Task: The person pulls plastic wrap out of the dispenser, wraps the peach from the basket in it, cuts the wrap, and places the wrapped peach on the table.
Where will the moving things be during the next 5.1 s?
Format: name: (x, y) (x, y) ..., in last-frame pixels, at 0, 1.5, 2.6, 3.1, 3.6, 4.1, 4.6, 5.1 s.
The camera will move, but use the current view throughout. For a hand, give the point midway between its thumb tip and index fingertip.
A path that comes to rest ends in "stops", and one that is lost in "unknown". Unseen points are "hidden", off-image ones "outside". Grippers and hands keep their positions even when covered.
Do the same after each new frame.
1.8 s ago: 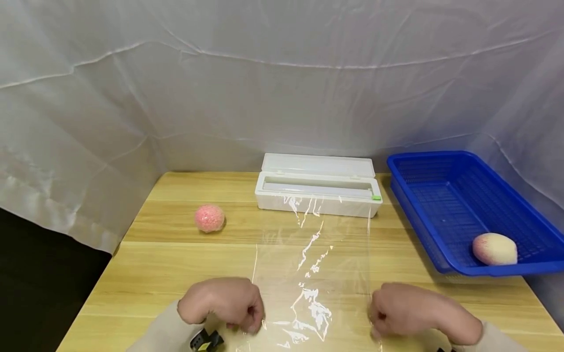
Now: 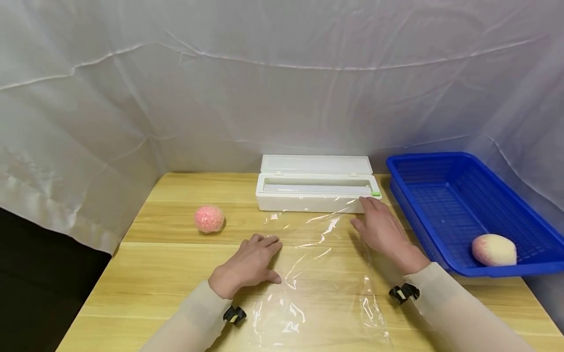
pink and cream peach: (493, 250) (493, 250) (493, 250) (477, 230) (463, 213) (451, 199) (395, 198) (328, 272)
left hand: (283, 262) (280, 261) (285, 278) stops
right hand: (359, 208) (357, 261) unknown

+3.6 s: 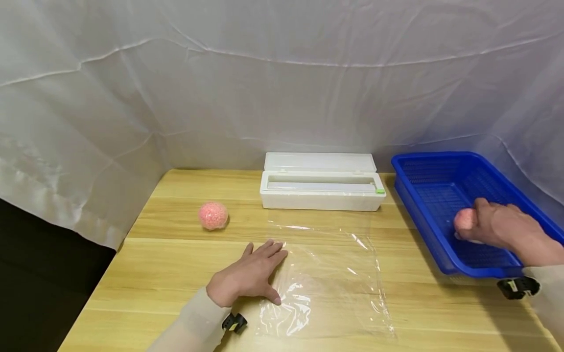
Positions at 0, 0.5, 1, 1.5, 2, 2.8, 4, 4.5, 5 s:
clear plastic wrap sheet: (323, 276) (323, 276) (323, 276) (323, 276) (323, 276) (323, 276) (325, 269) (325, 265) (328, 255)
pink and cream peach: (469, 214) (457, 198) (400, 197) (332, 270) (326, 295) stops

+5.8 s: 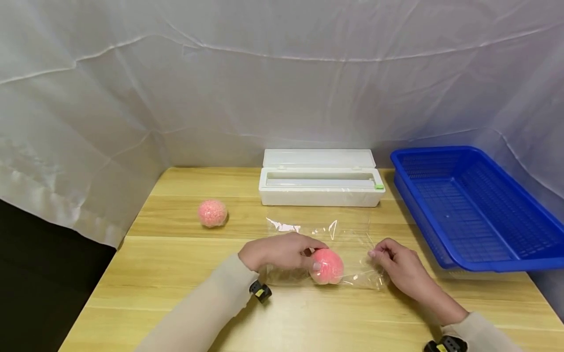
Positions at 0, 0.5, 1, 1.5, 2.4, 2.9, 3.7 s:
clear plastic wrap sheet: (328, 244) (327, 239) (323, 235) (318, 233) (324, 225) (335, 231) (322, 215)
pink and cream peach: (326, 267) (325, 262) (323, 258) (321, 252) (324, 242) (325, 237) (319, 229)
left hand: (327, 259) (327, 254) (322, 246) (302, 253) (331, 245) (327, 234) (325, 224)
right hand: (375, 253) (348, 262) (324, 261) (322, 253) (323, 249) (342, 211) (325, 234)

